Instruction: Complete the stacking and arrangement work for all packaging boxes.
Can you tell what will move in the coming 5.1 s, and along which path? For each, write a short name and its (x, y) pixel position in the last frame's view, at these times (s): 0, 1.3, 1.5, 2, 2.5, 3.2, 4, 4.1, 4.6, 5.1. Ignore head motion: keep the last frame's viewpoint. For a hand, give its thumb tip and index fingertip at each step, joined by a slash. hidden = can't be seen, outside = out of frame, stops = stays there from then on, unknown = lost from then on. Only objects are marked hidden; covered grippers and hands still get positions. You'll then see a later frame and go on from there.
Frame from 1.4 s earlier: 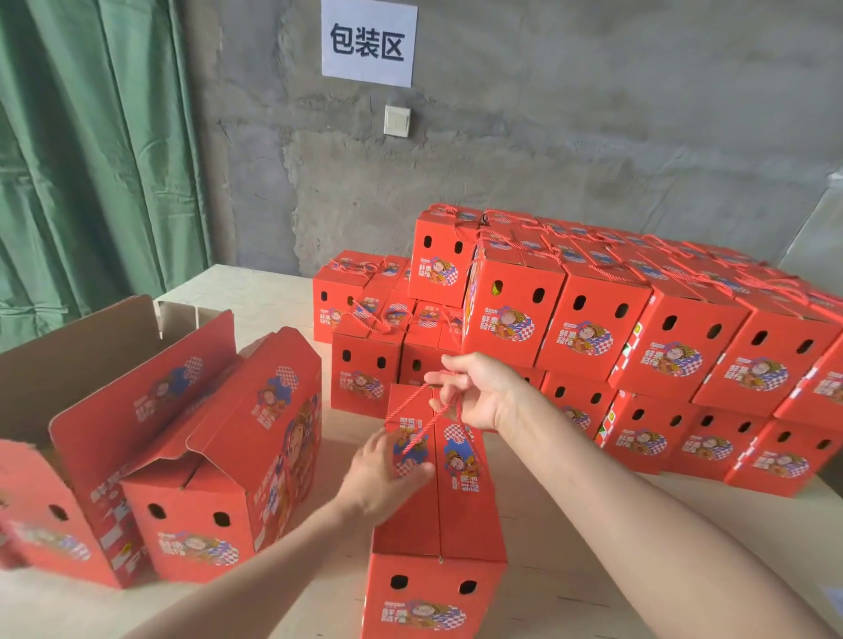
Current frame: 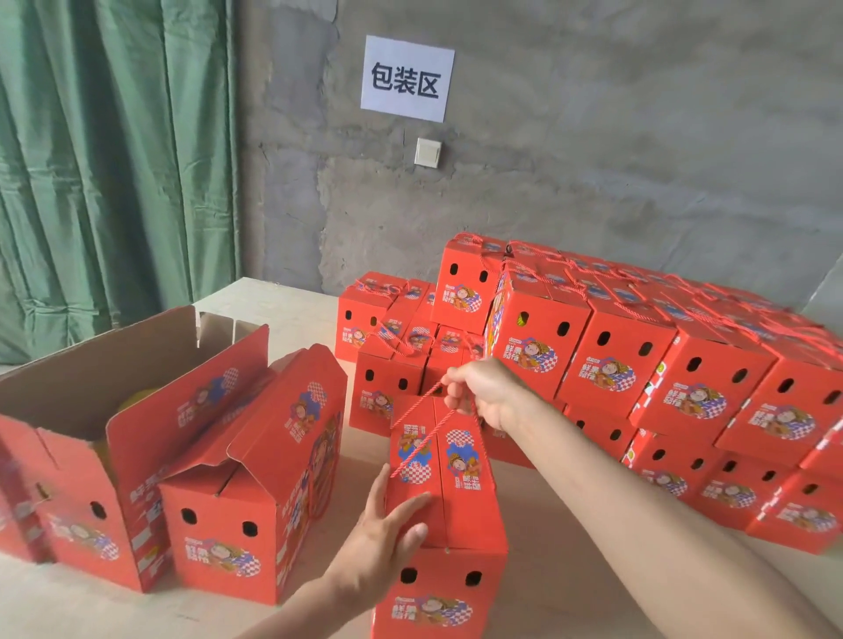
red fruit gift box with rope handles: (440, 524) (460, 315) (462, 318) (463, 307) stops
red fruit gift box with rope handles: (257, 487) (257, 487) (257, 487) (257, 487) (266, 450) (274, 493) (429, 534) stops
left hand: (426, 519)/(431, 485) (428, 319)/(420, 275) (435, 320)/(427, 311) (422, 311)/(424, 309) (264, 336)/(276, 346) (257, 418)/(271, 413) (367, 463)/(349, 448) (366, 452)/(362, 452) (353, 433)/(365, 432) (360, 443)/(362, 446)
right hand: (450, 378)/(443, 383) (444, 291)/(459, 249) (470, 325)/(446, 271) (476, 315)/(450, 263) (304, 390)/(309, 353) (308, 491)/(315, 424) (529, 483)/(538, 472) (541, 495)/(549, 500) (529, 503)/(529, 490) (527, 495)/(519, 497)

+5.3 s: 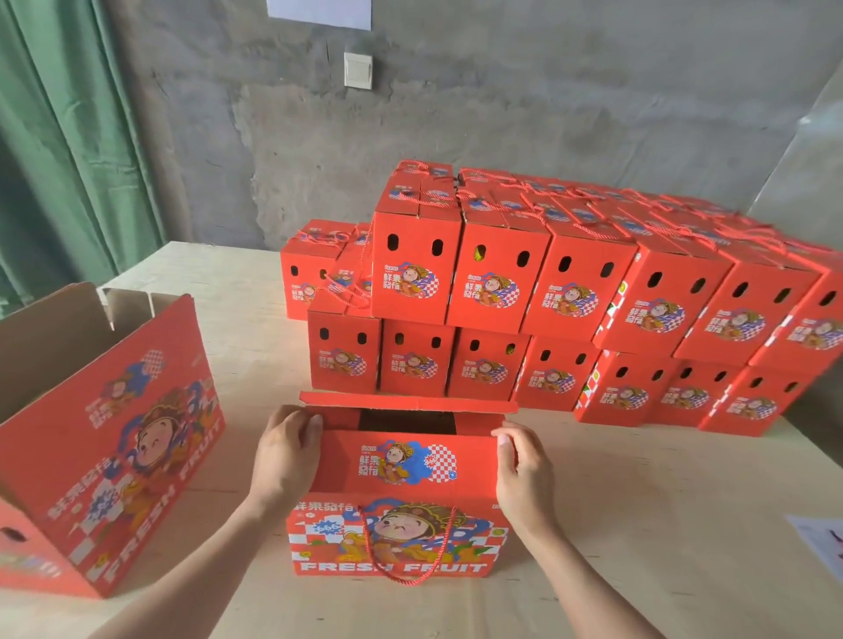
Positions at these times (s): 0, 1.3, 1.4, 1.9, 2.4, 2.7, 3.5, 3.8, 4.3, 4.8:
left hand: (311, 412)/(314, 420) (300, 417)/(302, 435) (298, 421)/(304, 436) (299, 414)/(308, 419) (305, 418)/(309, 429) (305, 422)/(290, 368) (358, 431)/(341, 387) (357, 428)/(360, 386) (371, 427)/(375, 382) (385, 438)/(373, 385)
right hand: (508, 438)/(496, 438) (499, 435)/(497, 441) (497, 434)/(496, 439) (497, 437)/(490, 439) (498, 437)/(491, 442) (494, 436)/(526, 389) (475, 429)/(458, 404) (474, 431)/(458, 400) (472, 430)/(449, 404) (438, 431)/(436, 395)

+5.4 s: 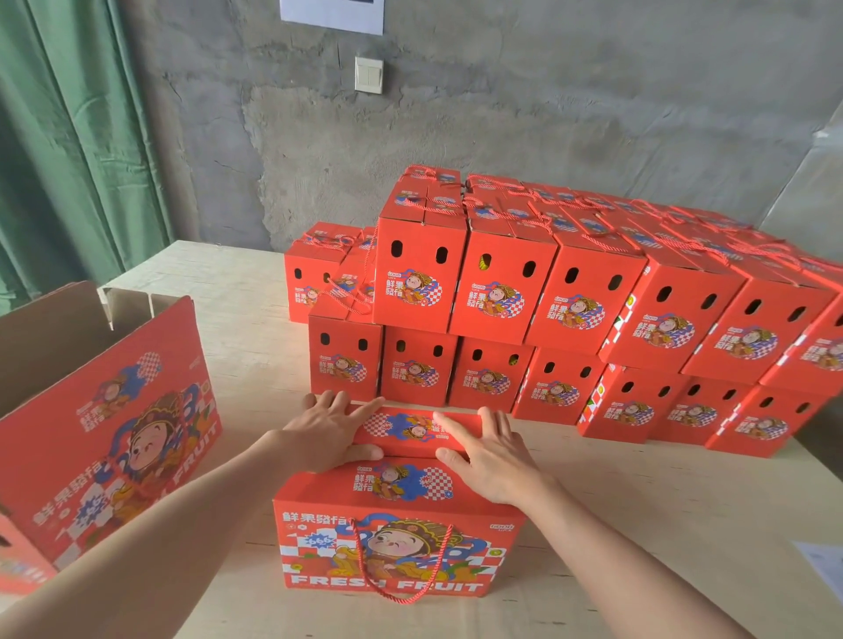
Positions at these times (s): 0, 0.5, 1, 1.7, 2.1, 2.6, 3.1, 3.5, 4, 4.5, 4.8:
red fruit gift box with rope handles: (399, 503) (402, 505) (402, 504) (402, 504) (400, 505) (405, 502) (377, 504) (374, 495) (371, 503) (367, 510) (366, 509)
left hand: (384, 448)/(382, 393) (384, 424)/(375, 385) (317, 421)/(291, 399) (329, 424)/(326, 425) (353, 432)/(353, 396) (347, 474)/(317, 455) (367, 459)/(322, 441) (310, 439)/(289, 442) (330, 396)/(341, 409) (341, 401)/(352, 389) (365, 470)/(349, 412)
right hand: (437, 446)/(435, 410) (435, 454)/(428, 418) (473, 444)/(472, 406) (468, 437)/(473, 402) (430, 462)/(414, 431) (461, 434)/(452, 414) (422, 532)/(429, 457) (437, 481)/(458, 480) (441, 392)/(431, 399) (356, 370)/(356, 384) (372, 347)/(362, 355)

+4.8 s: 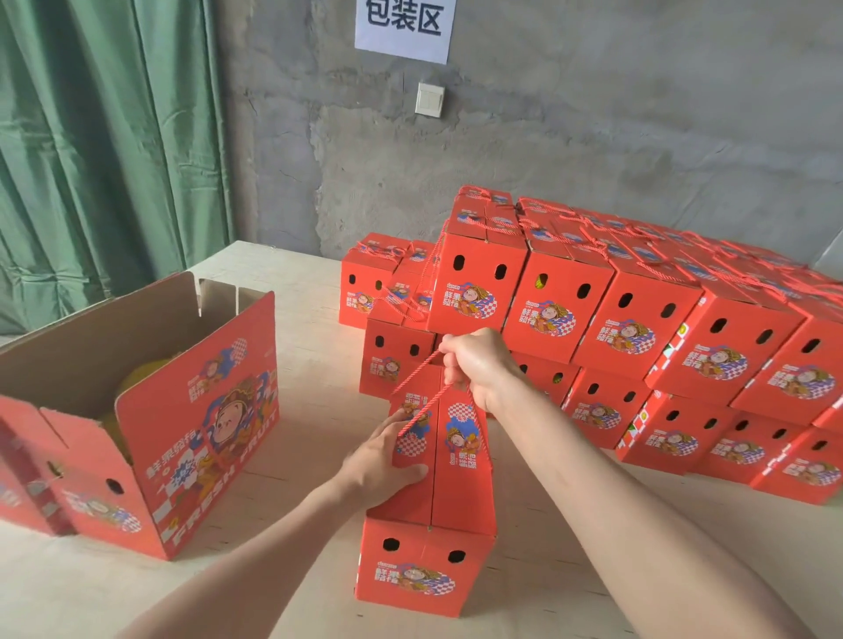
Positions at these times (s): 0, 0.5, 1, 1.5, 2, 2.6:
red fruit gift box with rope handles: (429, 498) (431, 478) (417, 467) (343, 271) (385, 250) (394, 246)
left hand: (425, 464)/(411, 409) (415, 446)/(382, 412) (411, 501)/(387, 425) (360, 297)/(367, 224) (357, 258)/(360, 248) (331, 282)/(332, 275)
right hand: (445, 350)/(438, 355) (438, 357)/(435, 356) (406, 317)/(404, 328) (384, 112)/(373, 113) (374, 257)/(374, 208) (394, 259)/(365, 224)

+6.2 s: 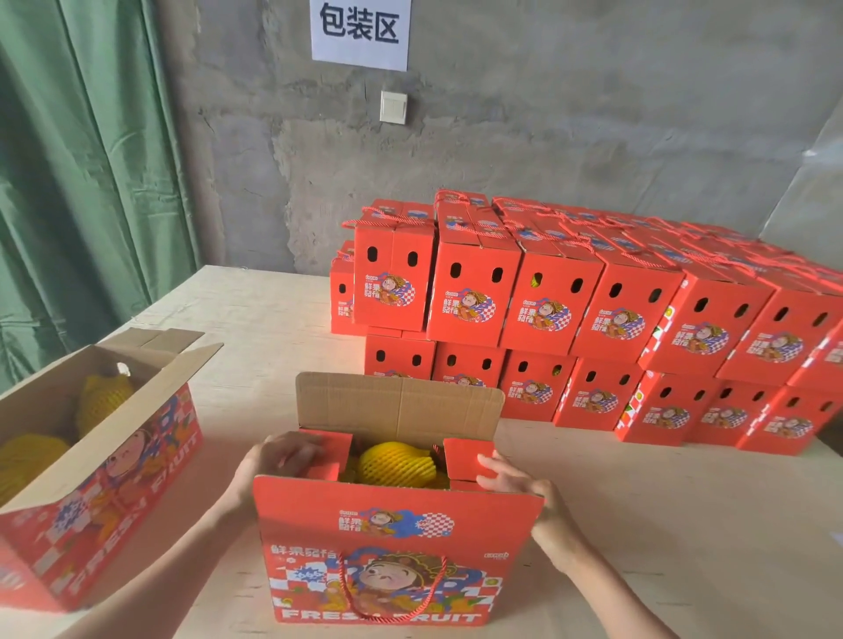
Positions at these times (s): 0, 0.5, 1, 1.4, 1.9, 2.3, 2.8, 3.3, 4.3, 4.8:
red fruit gift box with rope handles: hidden hidden (392, 514) (389, 519) (391, 521) (391, 519) (390, 519) (390, 520) (390, 521) (389, 532)

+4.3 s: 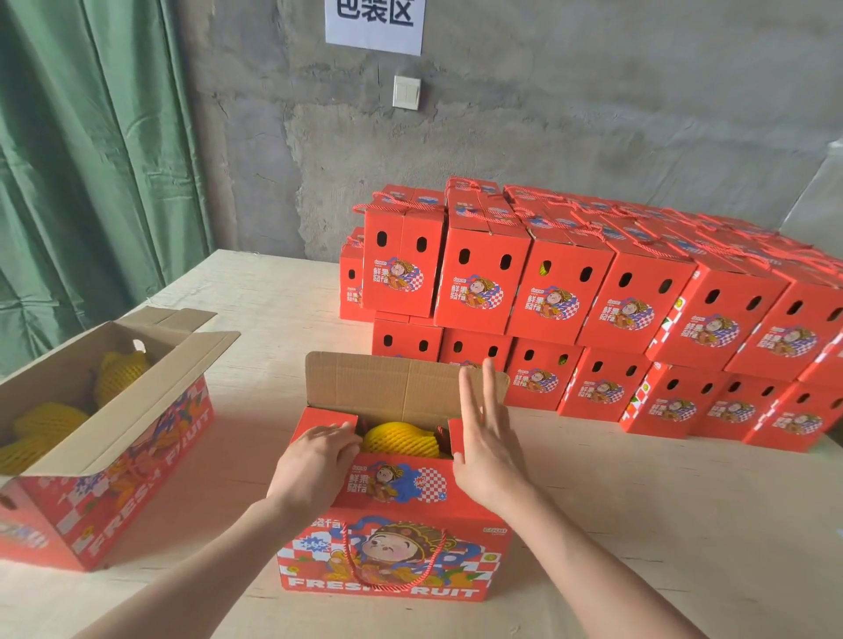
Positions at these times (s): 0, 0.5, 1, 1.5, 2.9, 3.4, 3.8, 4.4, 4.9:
left hand: (354, 436)/(360, 429) (370, 445)/(348, 389) (391, 466)/(365, 410) (390, 462)/(379, 397) (364, 448)/(380, 408) (345, 440)/(355, 402) (345, 441)/(363, 402) (391, 453)/(364, 423) (395, 447)/(413, 403)
right hand: (460, 447)/(470, 363) (444, 466)/(445, 425) (426, 461)/(433, 437) (414, 465)/(416, 408) (435, 456)/(413, 420) (475, 452)/(450, 421) (473, 449)/(446, 424) (443, 445)/(425, 415) (444, 448)/(424, 417)

